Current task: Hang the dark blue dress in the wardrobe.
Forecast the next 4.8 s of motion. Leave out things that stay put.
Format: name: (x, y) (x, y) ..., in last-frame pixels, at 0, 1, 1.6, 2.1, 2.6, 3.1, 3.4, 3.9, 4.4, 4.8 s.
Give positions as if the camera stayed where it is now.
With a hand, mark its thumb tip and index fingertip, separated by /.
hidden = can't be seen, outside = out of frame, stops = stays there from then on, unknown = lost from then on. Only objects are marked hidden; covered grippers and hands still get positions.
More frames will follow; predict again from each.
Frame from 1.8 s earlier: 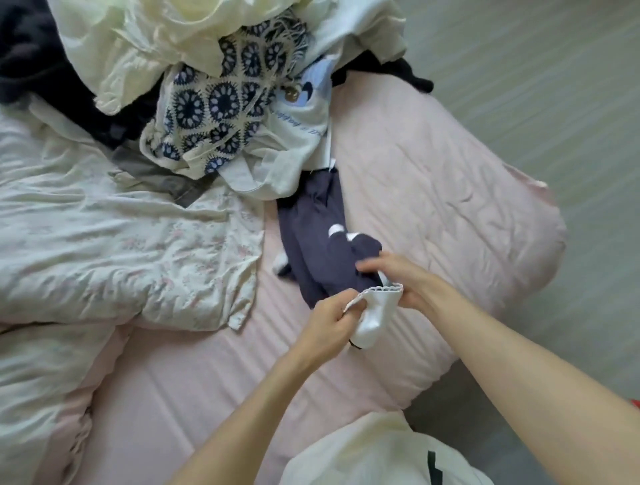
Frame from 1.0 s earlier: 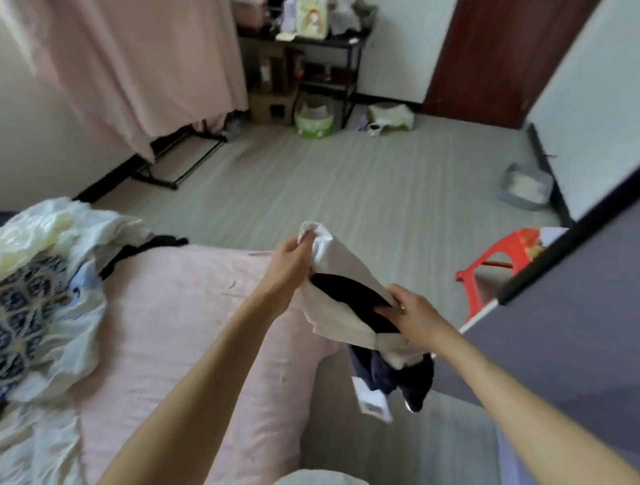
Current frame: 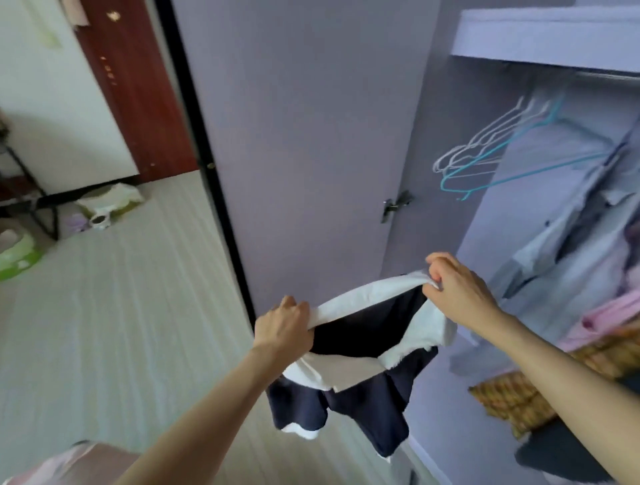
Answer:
dark blue dress with white collar: (360, 365) (444, 258) (435, 278) (413, 271) (411, 255) (399, 247) (404, 250) (407, 261) (410, 278) (398, 296)
turquoise hanger: (525, 155) (525, 155) (525, 155) (525, 155) (525, 155) (520, 154) (530, 152) (535, 172) (502, 311) (499, 310)
left hand: (308, 322)/(301, 311) (392, 217)/(405, 196) (419, 218)/(406, 213) (412, 204)/(426, 199) (388, 195)/(394, 198) (388, 190)/(398, 187) (394, 191)/(403, 190) (408, 198)/(409, 198) (411, 223)/(404, 228) (397, 242)/(398, 247)
right hand: (429, 284)/(440, 283) (505, 220)/(497, 220) (482, 243)/(499, 242) (448, 258)/(449, 255) (473, 226)/(465, 213) (464, 163)/(457, 162) (508, 154)/(495, 169) (509, 198)/(496, 204) (516, 256)/(507, 272) (541, 320)/(530, 318)

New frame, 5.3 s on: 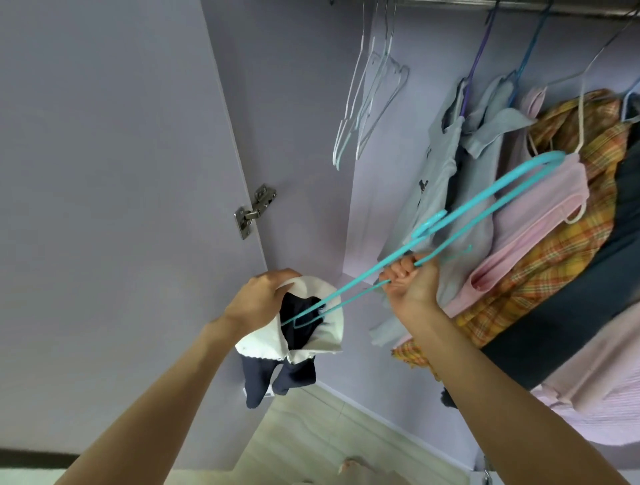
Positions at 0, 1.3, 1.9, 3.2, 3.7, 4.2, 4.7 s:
dark blue dress with white collar: (288, 342) (300, 288) (289, 316) (308, 333) (309, 337) (301, 347) (313, 354)
turquoise hanger: (430, 240) (314, 232) (321, 246) (300, 276) (309, 276) (305, 279) (313, 279)
left hand: (287, 280)/(301, 280) (210, 275)/(223, 262) (248, 254)/(229, 233) (224, 301)/(218, 287) (264, 284)/(259, 281) (252, 290)/(251, 290) (240, 300)/(255, 289)
right hand: (415, 253)/(413, 267) (375, 197)/(369, 208) (374, 223)/(370, 227) (302, 256)/(315, 257) (306, 253)/(316, 257) (386, 283)/(384, 275) (426, 303)/(428, 294)

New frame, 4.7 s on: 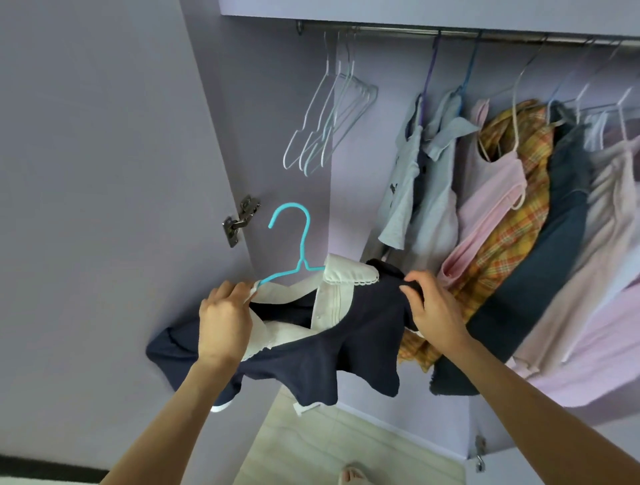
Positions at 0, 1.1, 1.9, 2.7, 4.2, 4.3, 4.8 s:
dark blue dress with white collar: (305, 345) (353, 405) (320, 382) (319, 399) (329, 384) (329, 395) (349, 427)
turquoise hanger: (300, 275) (309, 319) (343, 320) (341, 315) (293, 301) (311, 303) (373, 335)
left hand: (232, 302)/(246, 291) (232, 336)/(242, 321) (241, 334)/(262, 307) (233, 334)/(257, 302) (225, 307)/(229, 298) (237, 303)/(240, 293) (308, 316)/(306, 306)
right hand: (403, 288)/(403, 281) (517, 313)/(514, 317) (455, 305)/(448, 293) (456, 320)/(469, 321) (495, 338)/(495, 344) (492, 346)/(481, 341) (412, 311)/(400, 306)

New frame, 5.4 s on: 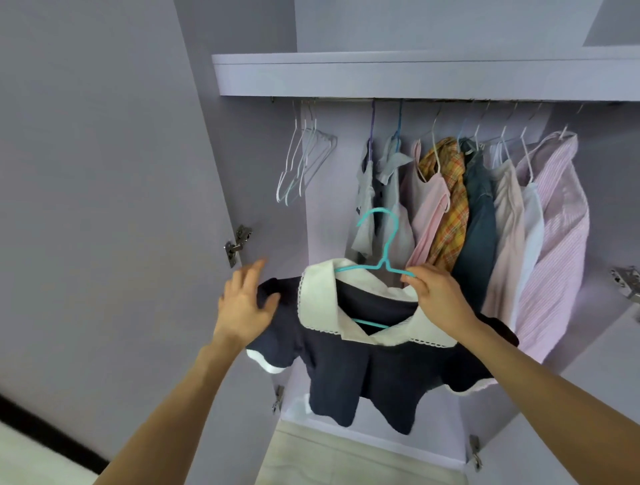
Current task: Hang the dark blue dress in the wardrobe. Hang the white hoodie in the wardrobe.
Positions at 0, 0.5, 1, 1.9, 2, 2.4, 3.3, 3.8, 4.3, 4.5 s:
dark blue dress with white collar: (370, 350) (336, 342) (330, 322) (335, 199) (337, 200) (319, 207) (318, 315) stops
turquoise hanger: (380, 275) (337, 269) (308, 238) (347, 118) (347, 125) (342, 132) stops
left hand: (275, 294)/(262, 259) (302, 260)/(309, 261) (281, 240)/(280, 220) (289, 125)/(278, 73) (290, 125)/(278, 76) (281, 159)/(272, 113) outside unknown
right hand: (410, 277)/(401, 278) (378, 284)/(375, 268) (369, 269)/(380, 284) (351, 154)/(348, 160) (347, 159)/(347, 164) (337, 188)/(339, 187) outside unknown

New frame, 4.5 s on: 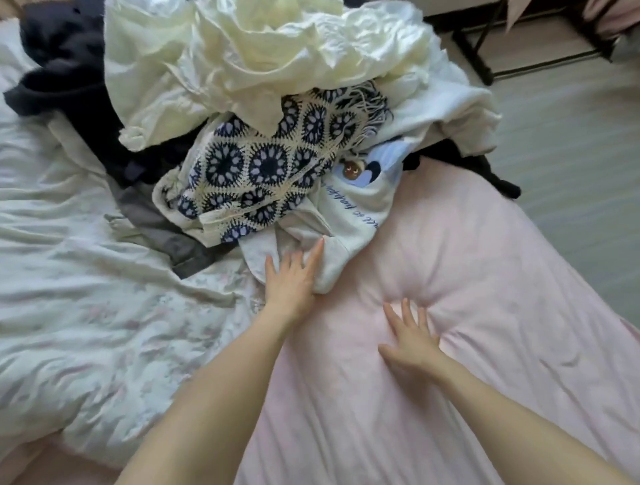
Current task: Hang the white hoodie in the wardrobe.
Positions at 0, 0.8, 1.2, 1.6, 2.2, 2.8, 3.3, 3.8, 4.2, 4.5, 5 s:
white hoodie with blue print: (360, 185) (480, 360) outside hidden hidden hidden hidden hidden hidden hidden hidden
left hand: (306, 284)/(318, 237) outside unknown
right hand: (379, 346)/(384, 302) outside/(550, 447) unknown

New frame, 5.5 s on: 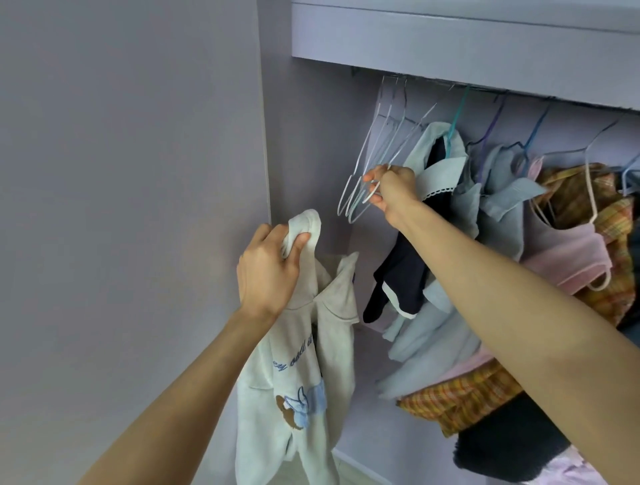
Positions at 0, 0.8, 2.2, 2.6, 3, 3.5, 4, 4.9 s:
white hoodie with blue print: (300, 365) (302, 390) (377, 445) (385, 456) (371, 444) (370, 443) (392, 444) (392, 411)
white wire hanger: (402, 155) (431, 177) (482, 372) (552, 244) (441, 232) (418, 258) (397, 287) (393, 222)
left hand: (301, 231)/(287, 249) (313, 250)/(300, 270) (355, 301)/(357, 316) (364, 306)/(365, 331) (347, 291)/(341, 309) (325, 283)/(333, 290) (333, 282)/(345, 297) (325, 310)/(310, 313)
right hand: (380, 177)/(372, 177) (448, 202)/(428, 206) (472, 349)/(474, 356) (591, 263)/(580, 308) (475, 236)/(487, 275) (457, 260)/(461, 288) (434, 317)/(453, 315) (465, 221)/(467, 233)

